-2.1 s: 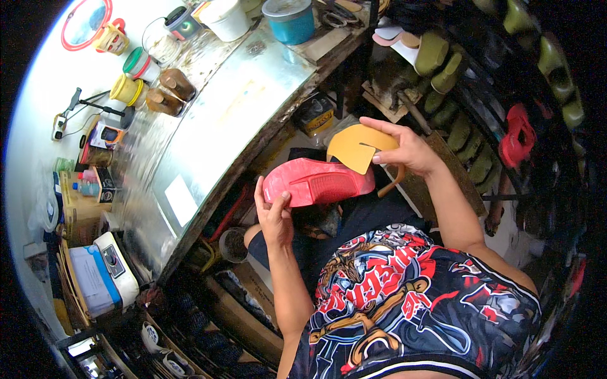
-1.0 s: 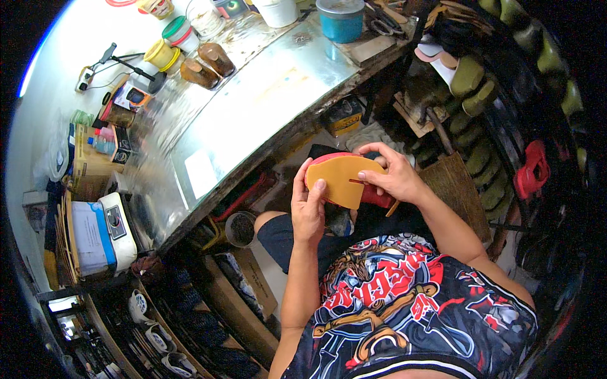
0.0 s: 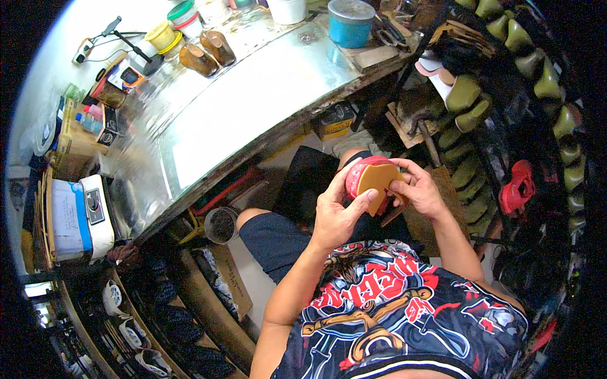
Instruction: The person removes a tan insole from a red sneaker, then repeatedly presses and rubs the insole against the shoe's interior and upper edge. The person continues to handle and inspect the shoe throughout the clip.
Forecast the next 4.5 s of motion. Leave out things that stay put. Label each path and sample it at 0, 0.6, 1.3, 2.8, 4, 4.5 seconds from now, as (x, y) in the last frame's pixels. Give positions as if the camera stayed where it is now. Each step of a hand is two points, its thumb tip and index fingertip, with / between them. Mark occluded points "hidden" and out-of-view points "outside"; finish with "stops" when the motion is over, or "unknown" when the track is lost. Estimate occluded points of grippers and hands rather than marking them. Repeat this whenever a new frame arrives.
red sneaker: (358, 174) (361, 166) (352, 152) (346, 164) (363, 155) (369, 148)
tan insole: (378, 184) (382, 179) (374, 178) (349, 189) (379, 113) (392, 110)
left hand: (375, 194)/(361, 162) (378, 189)/(369, 154) (361, 168)/(363, 148) (329, 194)/(322, 182) (373, 134)/(362, 95) (387, 118)/(371, 78)
right hand: (390, 183)/(388, 161) (387, 179)/(387, 157) (392, 182)/(392, 155) (366, 190)/(368, 157) (383, 133)/(381, 98) (397, 112)/(388, 91)

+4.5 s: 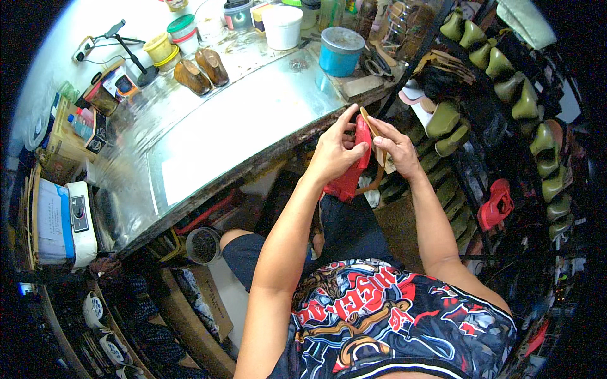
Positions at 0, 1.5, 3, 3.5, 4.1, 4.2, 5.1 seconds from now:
red sneaker: (351, 173) (376, 166) (373, 169) (374, 170) (375, 169) (376, 169) (383, 164)
tan insole: (374, 137) (395, 153) (399, 158) stops
left hand: (369, 146)/(356, 108) (389, 169)/(374, 137) (385, 175)/(374, 141) (386, 177)/(375, 144) (385, 177)/(379, 150) (385, 177)/(379, 151) (392, 173)/(386, 155)
right hand: (377, 140)/(370, 119) (399, 154)/(390, 134) (404, 156)/(390, 140) (401, 162)/(390, 142) stops

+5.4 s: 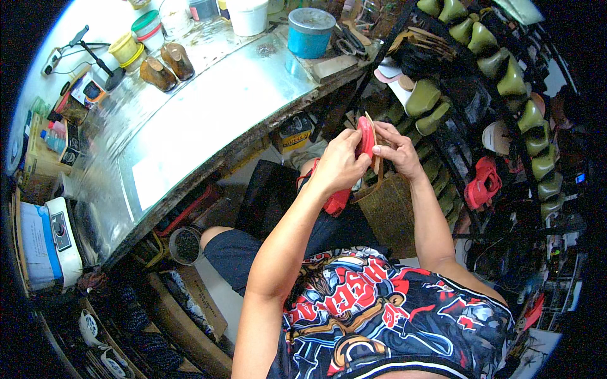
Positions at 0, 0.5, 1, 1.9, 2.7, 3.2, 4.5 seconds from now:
red sneaker: (363, 147) (366, 150) (368, 150) (367, 150) (367, 149) (371, 149) (365, 163)
left hand: (368, 155)/(364, 136) (363, 153)/(364, 136) (365, 158)/(366, 141) (367, 161)/(365, 143) (381, 155)/(368, 143) (385, 159)/(370, 148) (368, 144)/(358, 156)
right hand: (374, 150)/(370, 125) (372, 155)/(370, 127) (374, 162)/(371, 131) (370, 166)/(368, 133) (371, 166)/(369, 135) (376, 168)/(375, 134) (365, 184)/(364, 145)

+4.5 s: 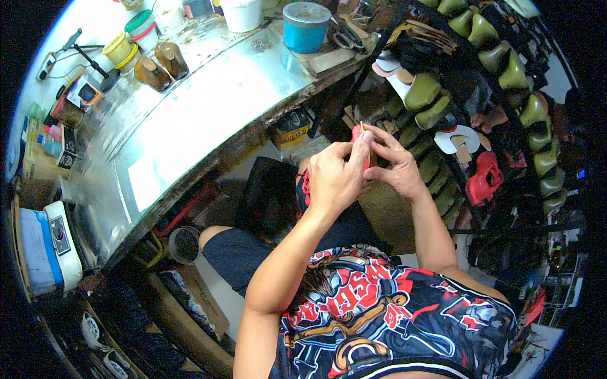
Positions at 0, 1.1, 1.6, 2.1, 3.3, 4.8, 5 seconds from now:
red sneaker: (364, 159) (313, 193) (312, 195) (312, 195) (314, 195) (324, 206) (314, 199)
tan insole: (366, 142) (321, 209) (320, 211) (320, 212) (323, 212) (334, 169) (324, 166)
left hand: (367, 139)/(356, 152) (305, 212)/(308, 214) (300, 211)/(307, 212) (295, 211)/(304, 212) (300, 207)/(311, 216) (323, 173)/(325, 173) (310, 168)/(314, 171)
right hand: (364, 180)/(362, 140) (328, 243)/(316, 220) (327, 243)/(314, 222) (325, 245)/(314, 220) (328, 244)/(319, 221) (334, 200)/(327, 167) (328, 189)/(318, 158)

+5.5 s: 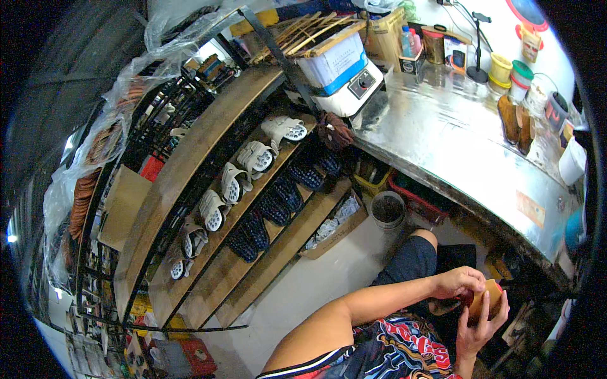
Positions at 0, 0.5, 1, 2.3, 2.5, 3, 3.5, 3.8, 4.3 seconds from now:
red sneaker: (469, 298) (469, 300) (464, 293) (465, 294) (466, 301) (504, 299) (482, 313) (480, 307) (476, 314)
tan insole: (486, 298) (485, 301) (481, 294) (483, 289) (487, 296) (499, 301) (501, 287) stops
left hand: (483, 284)/(481, 291) (488, 283)/(489, 290) (484, 272)/(484, 283) (478, 277)/(483, 277) (477, 287)/(479, 289) (499, 285)/(502, 286) (504, 259)/(508, 262) (502, 251)/(504, 251) (505, 253)/(511, 257)
right hand: (473, 310)/(490, 293) (474, 309)/(489, 292) (468, 303)/(484, 285) (469, 298)/(489, 285) (472, 305)/(495, 292) (473, 317)/(506, 303) (473, 336)/(480, 328) (463, 335)/(470, 324) (478, 333)/(488, 324)

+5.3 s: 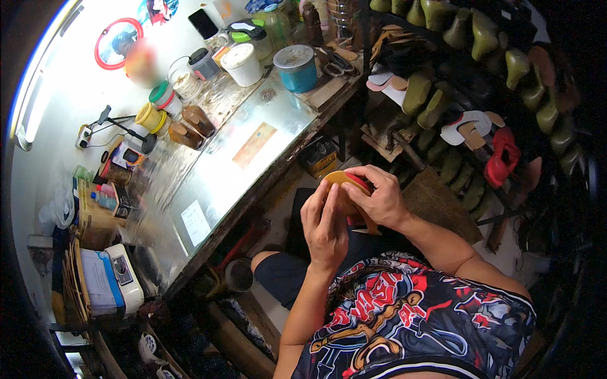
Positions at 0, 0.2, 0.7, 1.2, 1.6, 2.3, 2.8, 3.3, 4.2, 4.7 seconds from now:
red sneaker: (356, 194) (345, 198) (351, 217) (376, 221) (373, 215) (377, 219) (372, 220) (366, 224) (359, 224) (350, 229)
tan insole: (343, 188) (335, 199) (323, 184) (352, 172) (355, 161) (357, 163) (352, 162) (347, 168) (334, 171) (321, 180)
left hand: (338, 206)/(334, 187) (329, 203)/(321, 185) (325, 198)/(321, 189) (350, 184)/(347, 170) (337, 180)/(345, 167) (337, 202)/(353, 192) (330, 203)/(347, 191) (322, 207)/(338, 198) (316, 211)/(326, 202) (326, 218)/(313, 200)
right hand: (347, 186)/(349, 171) (341, 196)/(337, 179) (345, 201)/(344, 164) (361, 186)/(359, 177) (371, 170)/(359, 168) (381, 167)/(359, 173) (374, 170)/(355, 172) (366, 177)/(349, 175) (353, 180)/(341, 177) (337, 189)/(331, 184)

